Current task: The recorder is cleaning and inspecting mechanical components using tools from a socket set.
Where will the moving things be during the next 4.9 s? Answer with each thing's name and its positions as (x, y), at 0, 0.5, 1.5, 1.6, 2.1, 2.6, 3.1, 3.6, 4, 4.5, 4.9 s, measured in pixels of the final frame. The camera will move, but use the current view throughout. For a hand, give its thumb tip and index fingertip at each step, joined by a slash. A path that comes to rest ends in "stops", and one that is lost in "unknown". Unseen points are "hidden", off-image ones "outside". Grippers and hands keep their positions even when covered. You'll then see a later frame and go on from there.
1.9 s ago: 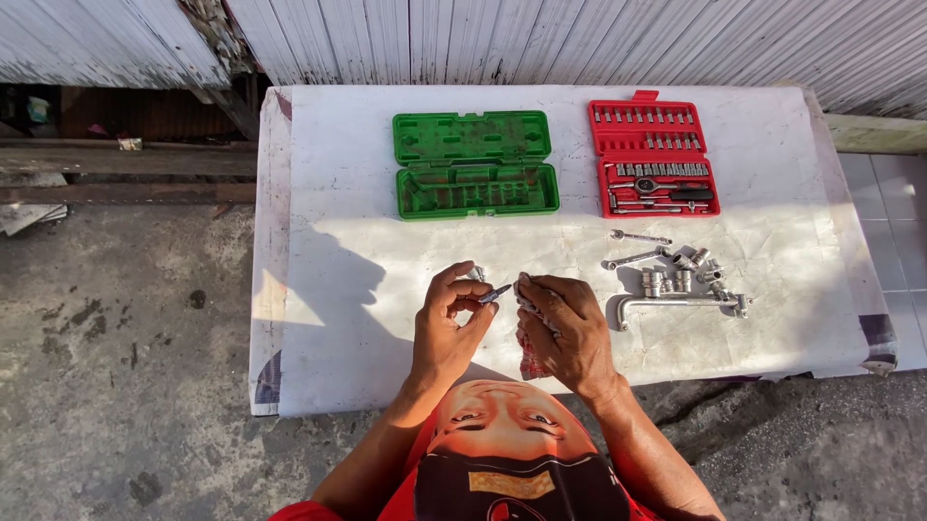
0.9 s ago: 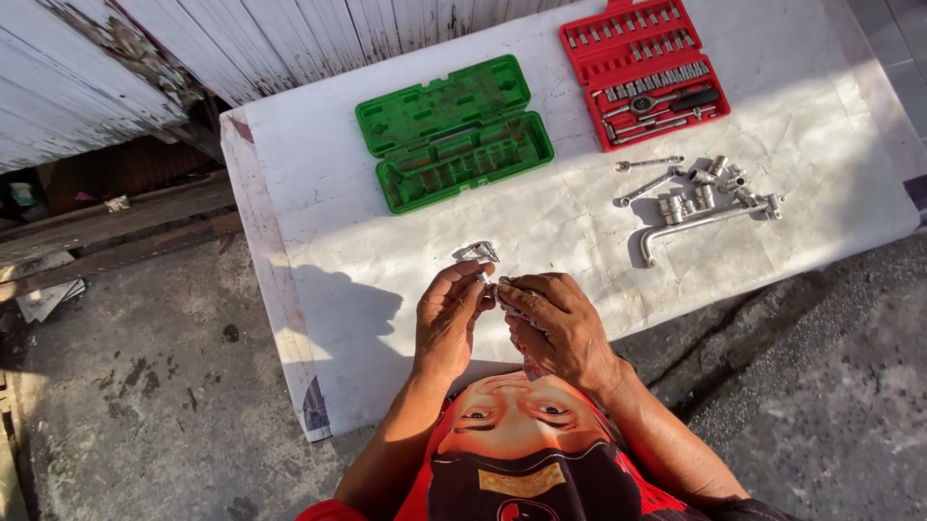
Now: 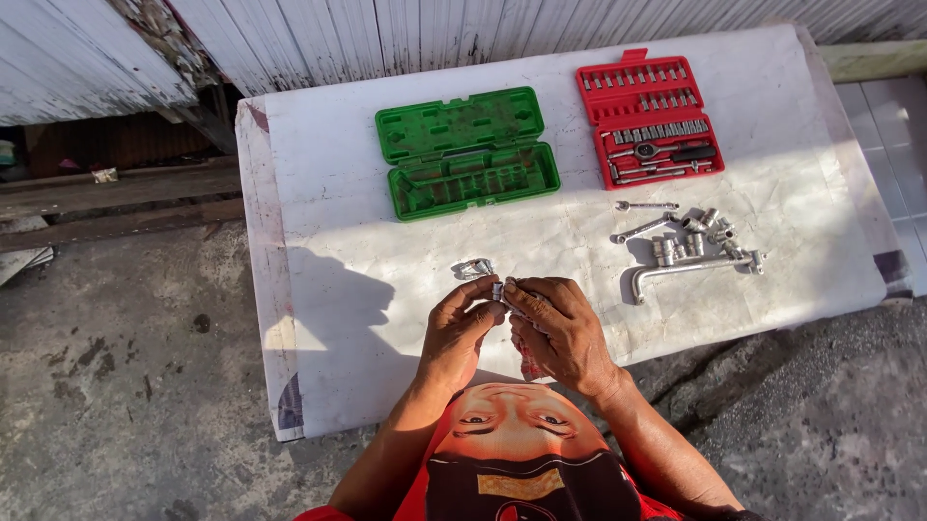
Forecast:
red and white checkered cloth: (527, 352) (561, 322) (542, 351) (539, 354) (518, 349) (526, 361) (529, 360) (525, 370) (523, 357) (547, 338) (553, 338)
small chrome bit socket: (497, 292) (532, 273) (515, 290) (510, 292) (501, 293) (487, 292) (489, 299) (476, 296) (482, 292) (519, 276) (530, 267)
left hand: (494, 311)/(494, 281) (514, 290)/(492, 255) (494, 296)/(471, 252) (489, 296)/(466, 254) (488, 307)/(482, 278) (479, 297)/(480, 278) (481, 310)/(483, 290) (469, 299)/(468, 280) (467, 301)/(462, 291) (491, 295)/(492, 282) (508, 290)/(506, 282)
right hand: (517, 321)/(507, 288) (550, 295)/(541, 263) (524, 319)/(514, 289) (524, 316)/(516, 286) (512, 319)/(514, 281) (508, 331)/(497, 300) (519, 323)/(512, 291) (504, 333)/(496, 302) (515, 322)/(514, 288) (535, 303)/(527, 274) (539, 302)/(537, 270)

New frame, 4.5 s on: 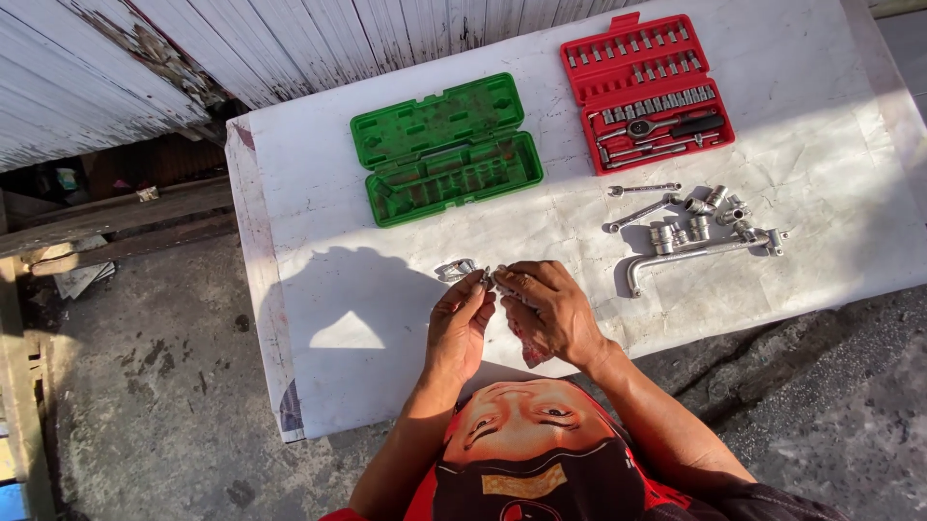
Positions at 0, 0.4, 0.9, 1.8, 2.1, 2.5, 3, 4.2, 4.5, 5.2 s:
red and white checkered cloth: (529, 336) (550, 329) (571, 305) (571, 305) (571, 305) (571, 305) (571, 305) (571, 305) (571, 305) (526, 287)
small chrome bit socket: (485, 278) (503, 266) (609, 180) (637, 94) (637, 94) (635, 91) (634, 87) (631, 74) stops
left hand: (477, 291)/(478, 277) (497, 284)/(495, 275) (588, 198)/(589, 185) (621, 111)/(608, 92) (618, 112)/(609, 89) (615, 114)/(607, 85) (612, 137)/(621, 75) (610, 156)/(613, 130) (568, 207)/(569, 191) (461, 273)/(466, 255)
right hand: (511, 302)/(498, 273) (530, 295)/(526, 261) (628, 197)/(620, 174) (640, 124)/(636, 100) (638, 122)/(636, 102) (640, 127)/(634, 101) (643, 116)/(634, 105) (631, 150)/(625, 124) (596, 198)/(597, 171) (523, 305)/(523, 259)

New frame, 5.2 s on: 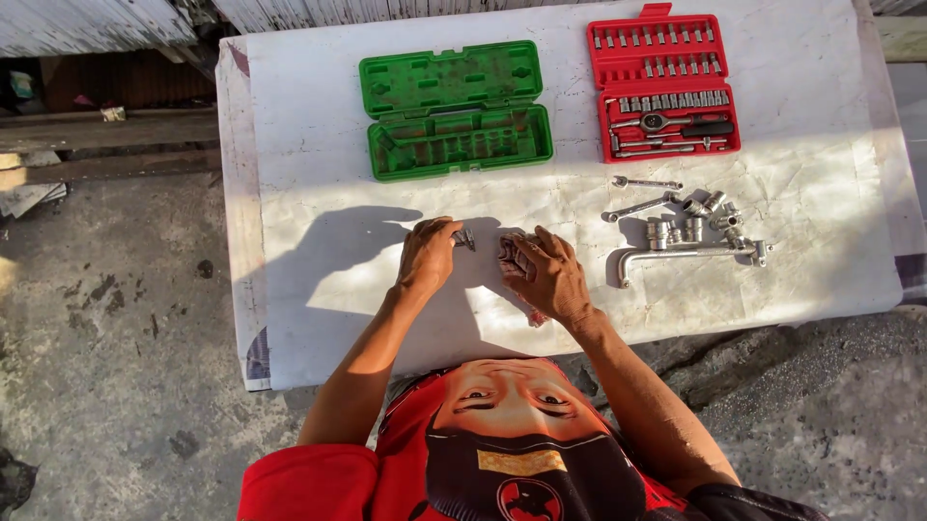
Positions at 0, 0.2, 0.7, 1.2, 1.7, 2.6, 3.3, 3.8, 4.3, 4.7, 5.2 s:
red and white checkered cloth: (517, 265) (513, 265) (494, 279) (516, 284) (522, 290) (579, 297) (572, 295) (568, 297) (575, 306) (579, 319) (577, 322)
small chrome bit socket: hidden hidden hidden (456, 230) (478, 246) (517, 260) stops
left hand: (450, 242)/(458, 225) (446, 244)/(452, 225) (455, 248)/(463, 230) (440, 257)/(453, 228) (471, 250)/(474, 231) (502, 270)/(506, 243) (498, 269)/(504, 244) (506, 274)/(511, 249) (510, 272)/(517, 250) (503, 270)/(508, 247) (503, 268)/(508, 241)
right hand: (509, 284)/(517, 237) (515, 283)/(514, 245) (487, 298)/(488, 255) (511, 272)/(504, 251) (507, 278)/(486, 249) (555, 282)/(546, 248) (550, 292)/(539, 257) (539, 296)/(538, 269) (550, 289)/(544, 260) (550, 289)/(544, 260) (550, 297)/(538, 269)

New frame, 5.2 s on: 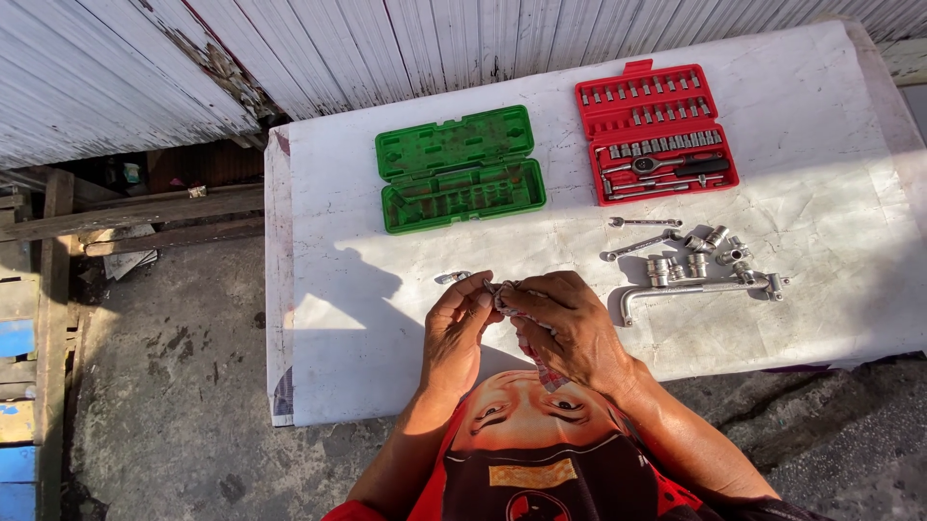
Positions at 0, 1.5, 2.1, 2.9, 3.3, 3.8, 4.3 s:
left hand: (485, 300)/(490, 276) (491, 302)/(493, 283) (492, 302)/(494, 278) (507, 308)/(503, 283) (502, 305)/(503, 283) (492, 302)/(494, 279) (482, 294)/(483, 273)
right hand: (523, 323)/(507, 296) (526, 309)/(517, 277) (527, 314)/(516, 283) (528, 311)/(520, 282) (527, 318)/(515, 289) stops

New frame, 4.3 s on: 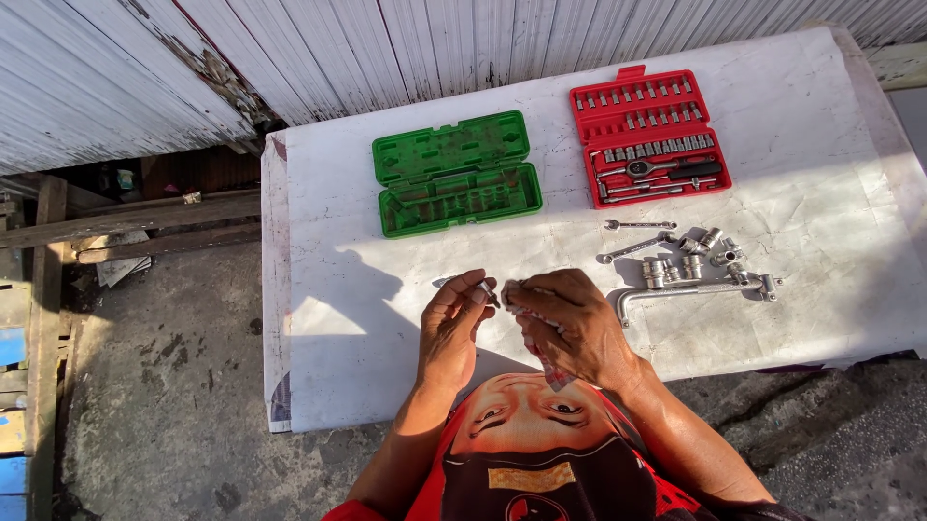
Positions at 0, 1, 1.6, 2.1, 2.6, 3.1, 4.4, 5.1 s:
red and white checkered cloth: (542, 344) (543, 341) (538, 315) (530, 322) stops
small chrome bit socket: (488, 294) (495, 294) (507, 285) (503, 297) (503, 299) (503, 295) (495, 295) (493, 286)
left hand: (480, 297)/(481, 276) (490, 300)/(492, 284) (497, 306)/(496, 290) (492, 303)/(504, 286) (499, 308)/(499, 291) (492, 303)/(496, 289) (486, 295)/(484, 270) (485, 294)/(484, 276)
right hand: (524, 321)/(512, 294) (527, 312)/(519, 287) (533, 304)/(526, 276) (520, 318)/(510, 291) (521, 321)/(511, 292) (522, 315)/(514, 286) (522, 316)/(512, 288) (521, 319)/(509, 294)

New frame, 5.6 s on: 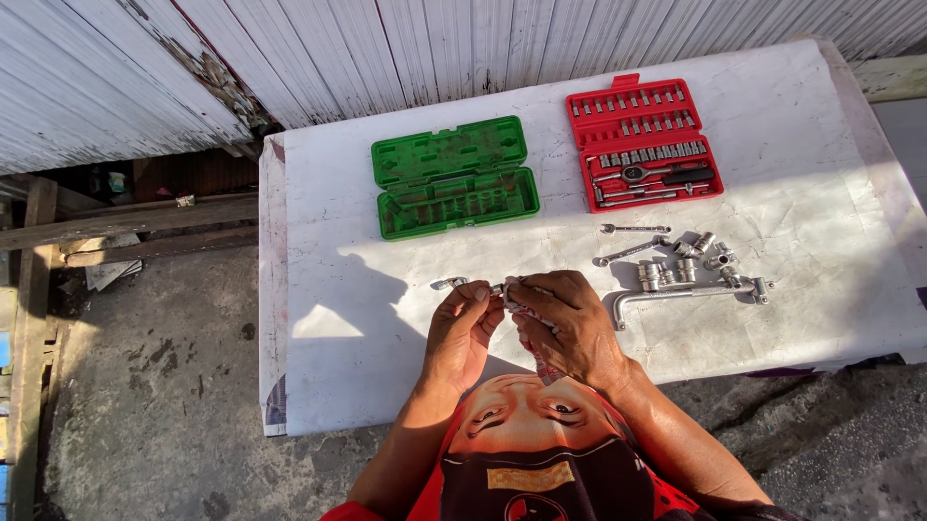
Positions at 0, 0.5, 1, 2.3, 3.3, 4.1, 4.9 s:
red and white checkered cloth: (532, 336) (536, 334) (530, 334) (502, 340) (467, 351) (465, 360) (481, 356)
small chrome bit socket: (497, 289) (500, 288) (499, 292) (474, 297) (442, 300) (448, 310) (442, 305)
left hand: (481, 296)/(482, 288) (488, 300)/(491, 280) (486, 300)/(495, 289) (473, 312)/(476, 293) (439, 307)/(450, 288) (448, 320)/(447, 303) (436, 313)/(434, 300)
right hand: (519, 318)/(511, 290) (522, 314)/(516, 286) (521, 321)/(511, 293) (493, 327)/(483, 295) (461, 333)/(449, 301) (458, 331)/(447, 301) (470, 322)/(463, 293)

